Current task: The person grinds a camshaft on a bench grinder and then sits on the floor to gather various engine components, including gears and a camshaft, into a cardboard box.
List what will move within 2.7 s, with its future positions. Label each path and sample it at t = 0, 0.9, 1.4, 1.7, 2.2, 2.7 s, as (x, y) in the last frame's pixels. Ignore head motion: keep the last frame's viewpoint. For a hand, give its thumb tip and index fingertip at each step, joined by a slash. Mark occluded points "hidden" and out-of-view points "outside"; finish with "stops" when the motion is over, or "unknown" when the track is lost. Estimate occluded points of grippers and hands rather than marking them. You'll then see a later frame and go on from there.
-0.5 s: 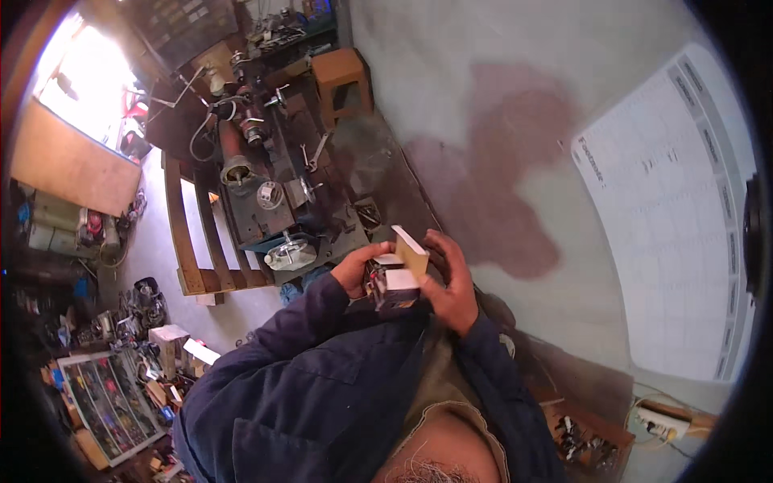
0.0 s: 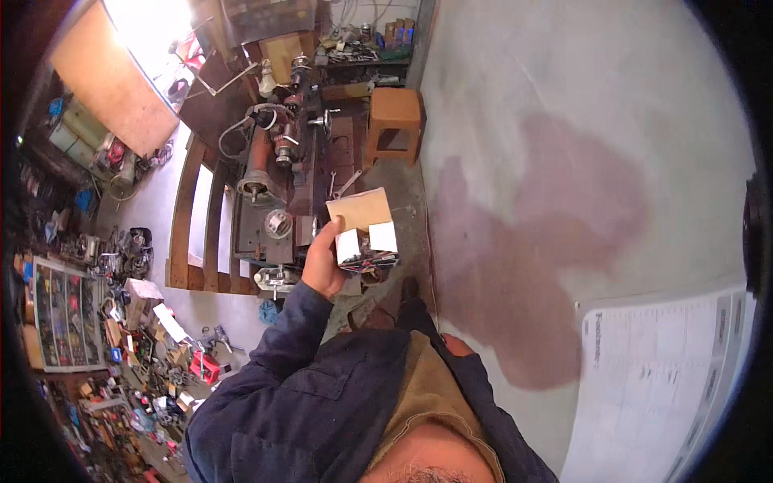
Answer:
small open cardboard box: (365, 242) (390, 146) (338, 59) (311, 59) (304, 65) (306, 63)
left hand: (333, 221)/(352, 217) (371, 137)/(372, 133) (329, 54)/(326, 59) (297, 56)/(295, 60) (292, 62)/(295, 70) (291, 66)/(300, 66)
right hand: (429, 341)/(436, 330) (452, 235)/(455, 230) (420, 116)/(425, 113) (397, 76)/(401, 75) (373, 74)/(377, 75) (374, 74)/(376, 78)

